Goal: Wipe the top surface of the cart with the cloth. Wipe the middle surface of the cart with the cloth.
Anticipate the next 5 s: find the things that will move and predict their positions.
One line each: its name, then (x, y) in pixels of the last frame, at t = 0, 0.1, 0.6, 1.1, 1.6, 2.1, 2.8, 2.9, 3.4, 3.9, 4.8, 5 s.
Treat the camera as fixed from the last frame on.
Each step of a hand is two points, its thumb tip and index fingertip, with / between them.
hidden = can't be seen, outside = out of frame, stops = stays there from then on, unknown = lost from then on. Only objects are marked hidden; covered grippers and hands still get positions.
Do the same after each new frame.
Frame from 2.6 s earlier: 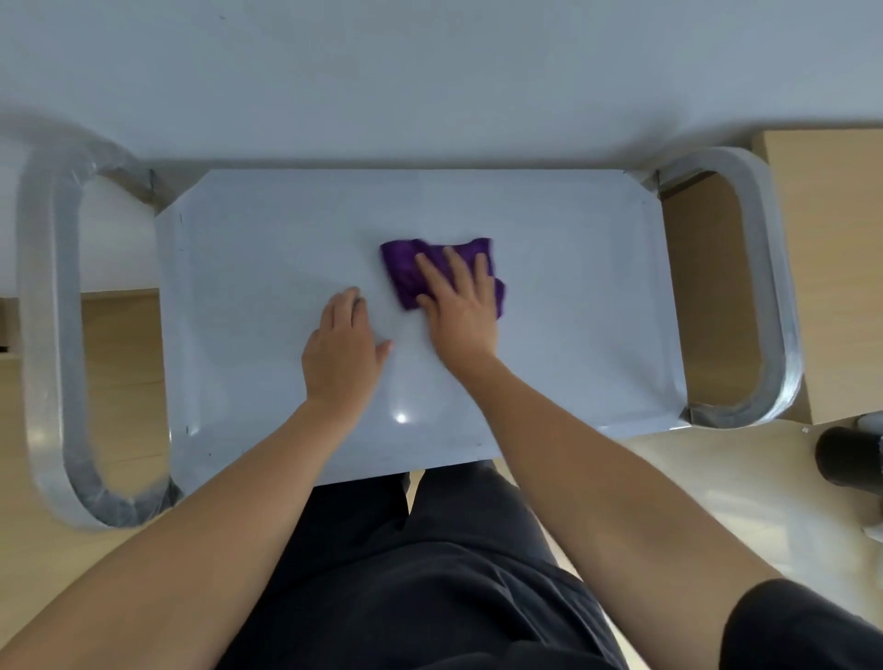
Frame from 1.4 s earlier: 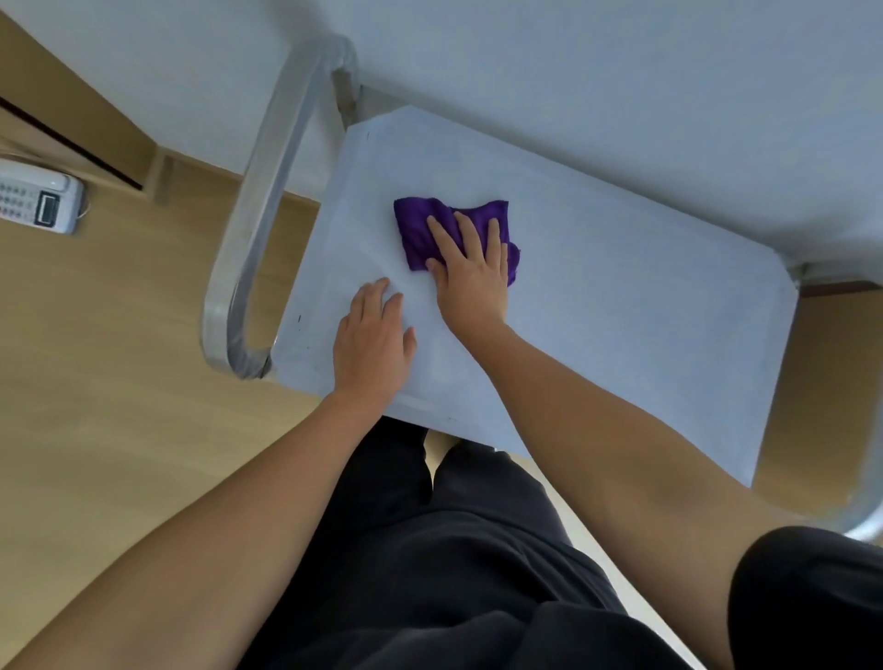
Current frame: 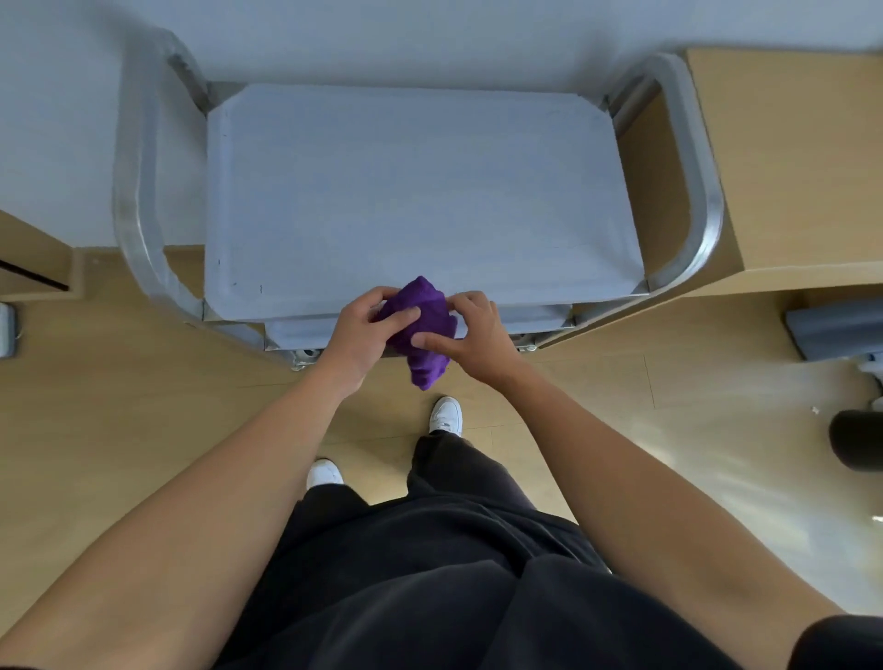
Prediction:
purple cloth: (424, 327) (393, 341) (336, 404) (359, 400) (397, 402) (369, 393) (352, 329) (349, 321) (335, 317) (318, 319) (317, 317) (335, 306)
left hand: (417, 311)/(413, 299) (390, 314)/(382, 297) (324, 381)/(316, 357) (339, 390)/(336, 373) (379, 397)/(363, 366) (342, 397)/(332, 371) (309, 352)/(309, 338) (313, 351)/(313, 339) (315, 337)/(314, 331) (293, 340)/(295, 339) stops
right hand: (414, 339)/(433, 316) (403, 341)/(423, 342) (343, 390)/(370, 385) (378, 397)/(391, 399) (411, 404)/(417, 384) (369, 416)/(367, 390) (357, 343)/(353, 328) (352, 333)/(349, 320) (333, 325)/(338, 308) (304, 328)/(301, 310) (304, 324)/(303, 306) (325, 311)/(328, 292)

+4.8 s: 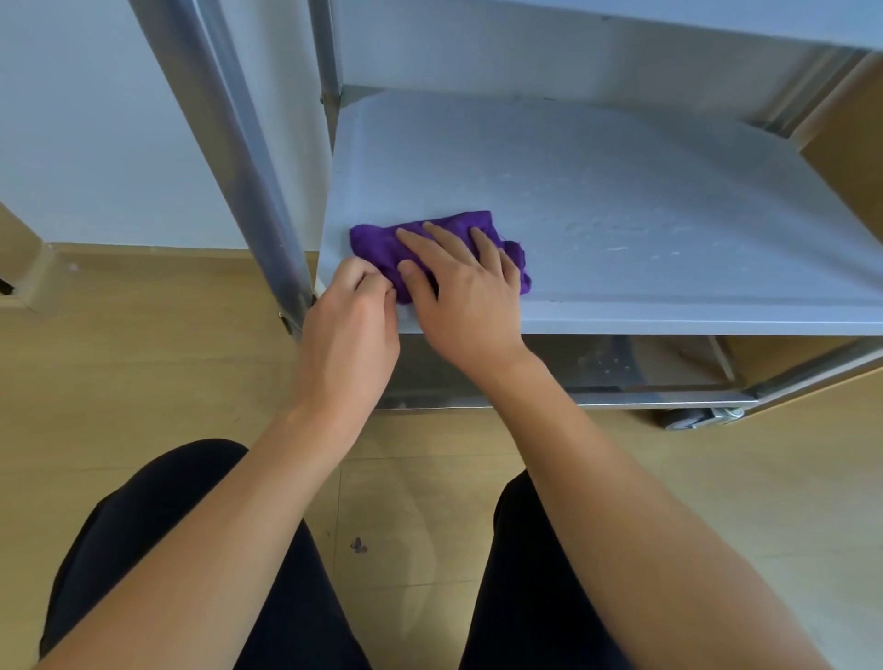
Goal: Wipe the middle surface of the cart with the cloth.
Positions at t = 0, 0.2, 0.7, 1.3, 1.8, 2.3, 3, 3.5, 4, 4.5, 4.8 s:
purple cloth: (436, 250) (471, 238) (452, 208) (466, 224) (470, 216) (455, 234) (453, 208) (450, 169) (447, 142) (444, 120) (441, 110)
left hand: (384, 287)/(385, 296) (391, 287)/(390, 295) (389, 280)/(392, 287) (404, 261)/(401, 270) (429, 235)/(437, 221) (418, 257)/(417, 253) (412, 225)/(412, 226) (413, 188)/(413, 188) (400, 162)/(406, 162) (409, 148)/(414, 147) (412, 133)/(416, 134)
right hand: (409, 260)/(408, 230) (453, 242)/(457, 211) (433, 210)/(431, 183) (492, 263)/(475, 218) (500, 253)/(471, 216) (489, 255)/(457, 237) (487, 229)/(450, 205) (484, 189)/(447, 163) (474, 165)/(442, 134) (467, 147)/(435, 117) (464, 137)/(435, 105)

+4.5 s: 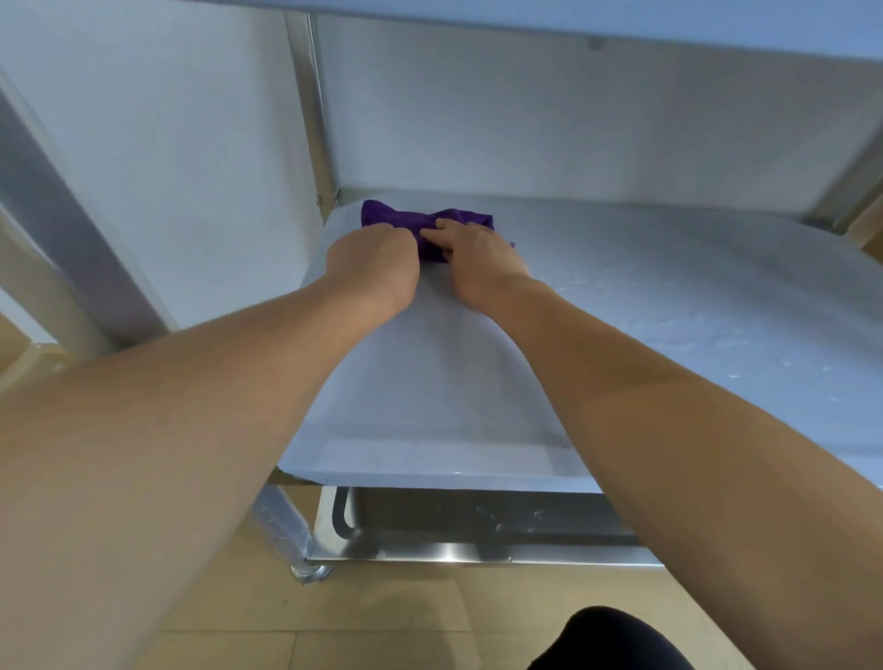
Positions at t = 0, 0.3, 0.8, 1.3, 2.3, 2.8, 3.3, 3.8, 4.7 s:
purple cloth: (428, 229) (426, 219) (426, 220) (428, 227) (456, 331) (588, 331) (491, 351) (619, 350) (534, 369)
left hand: (382, 261)/(390, 258) (387, 244)/(395, 244) (392, 263)/(398, 250) (387, 296)/(388, 291) (384, 387)/(371, 374) (393, 388)/(381, 360) (397, 382)/(388, 371) (407, 379)/(398, 352) (449, 403)/(433, 372)
right hand: (457, 256)/(421, 225) (454, 245)/(423, 214) (460, 244)/(423, 221) (403, 227)/(397, 228) (432, 349)/(422, 315) (576, 345)/(562, 310) (447, 370)/(452, 334) (596, 360)/(599, 333) (513, 385)/(509, 356)

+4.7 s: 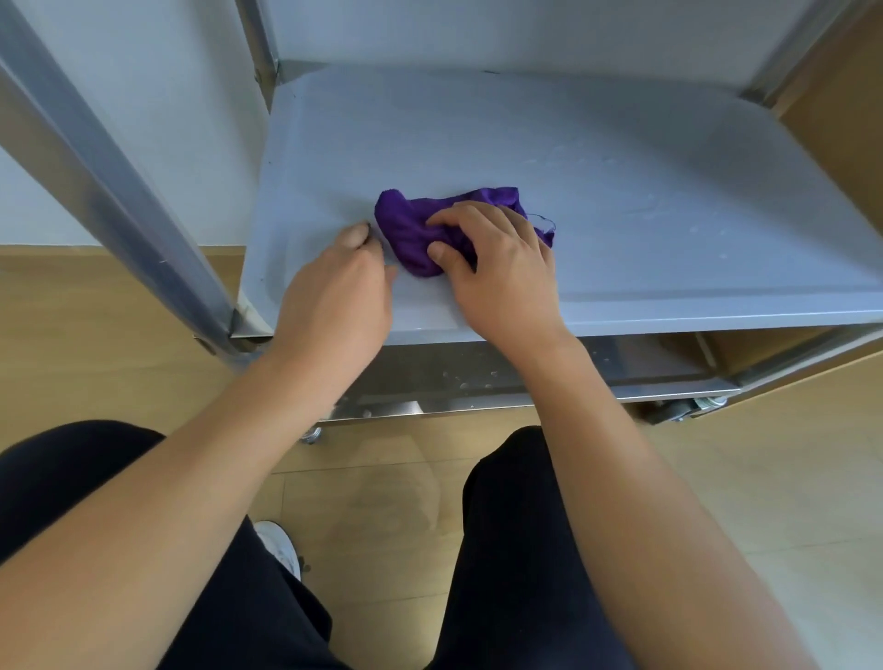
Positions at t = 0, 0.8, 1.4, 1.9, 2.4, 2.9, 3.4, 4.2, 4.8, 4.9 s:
purple cloth: (455, 229) (527, 235) (460, 243) (591, 216) (566, 169) (564, 191) (507, 116) (524, 158) (522, 161) (542, 179)
left hand: (383, 261)/(371, 237) (463, 259)/(459, 266) (374, 262)/(377, 248) (416, 261)/(413, 253) (508, 208)/(507, 199) (506, 204)/(506, 201) (501, 200)/(499, 195) (503, 200)/(498, 189) (500, 206)/(495, 198) (507, 208)/(503, 203)
right hand: (437, 243)/(435, 220) (509, 250)/(507, 227) (436, 258)/(433, 235) (575, 223)/(572, 199) (548, 169)/(544, 150) (546, 206)/(537, 177) (484, 120)/(477, 96) (515, 176)/(502, 154) (520, 176)/(506, 157) (531, 193)/(518, 169)

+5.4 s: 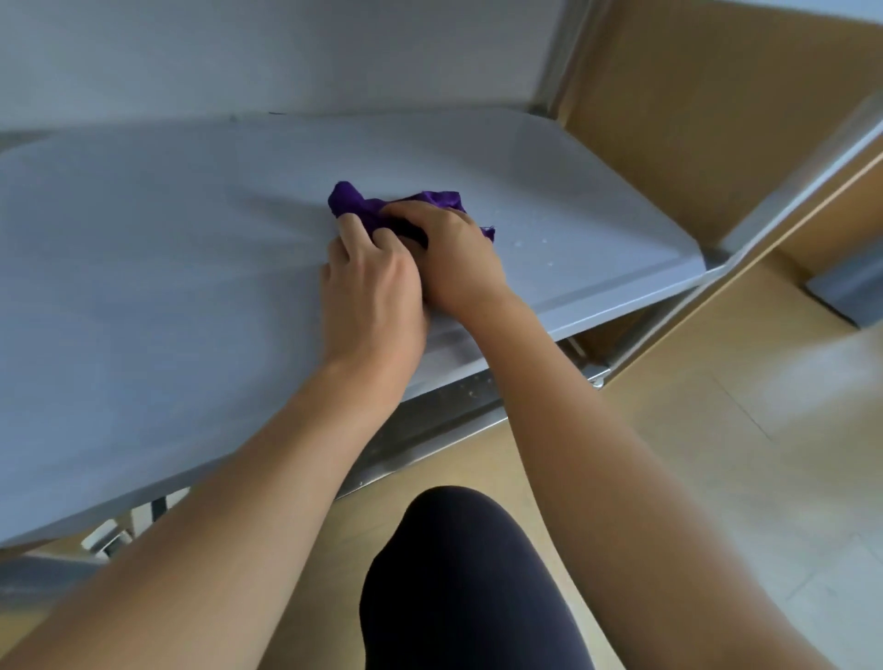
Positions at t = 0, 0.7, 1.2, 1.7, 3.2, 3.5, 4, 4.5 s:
purple cloth: (400, 218) (608, 221) (589, 229) (557, 255) (417, 238) (417, 226) (450, 197) (462, 177)
left hand: (377, 270)/(374, 247) (458, 277)/(462, 267) (463, 277)/(466, 266) (463, 275)/(465, 264) (378, 290)/(374, 292) (377, 260)/(379, 258) (409, 248)/(406, 246) (409, 255)/(408, 258)
right hand: (397, 233)/(381, 212) (603, 231)/(592, 204) (590, 240)/(579, 212) (547, 261)/(540, 228) (400, 249)/(385, 216) (406, 243)/(387, 214) (453, 206)/(432, 180) (458, 187)/(441, 161)

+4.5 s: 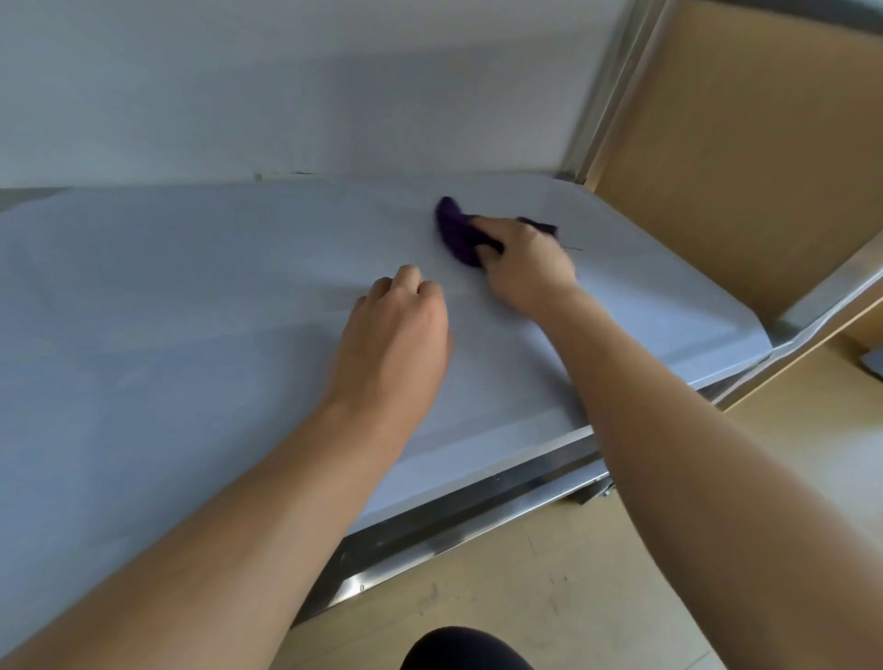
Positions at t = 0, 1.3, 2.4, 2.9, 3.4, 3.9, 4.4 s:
purple cloth: (487, 236) (505, 237) (552, 212) (553, 201) (490, 190) (558, 190) (494, 187)
left hand: (424, 318)/(423, 321) (424, 321)/(424, 321) (425, 327)/(429, 329) (470, 293)/(475, 300) (455, 312)/(470, 313) stops
right hand: (482, 246)/(465, 220) (513, 244)/(494, 220) (556, 219)/(536, 198) (555, 206)/(540, 188) (497, 200)/(479, 179) (557, 200)/(541, 183) (504, 196)/(489, 177)

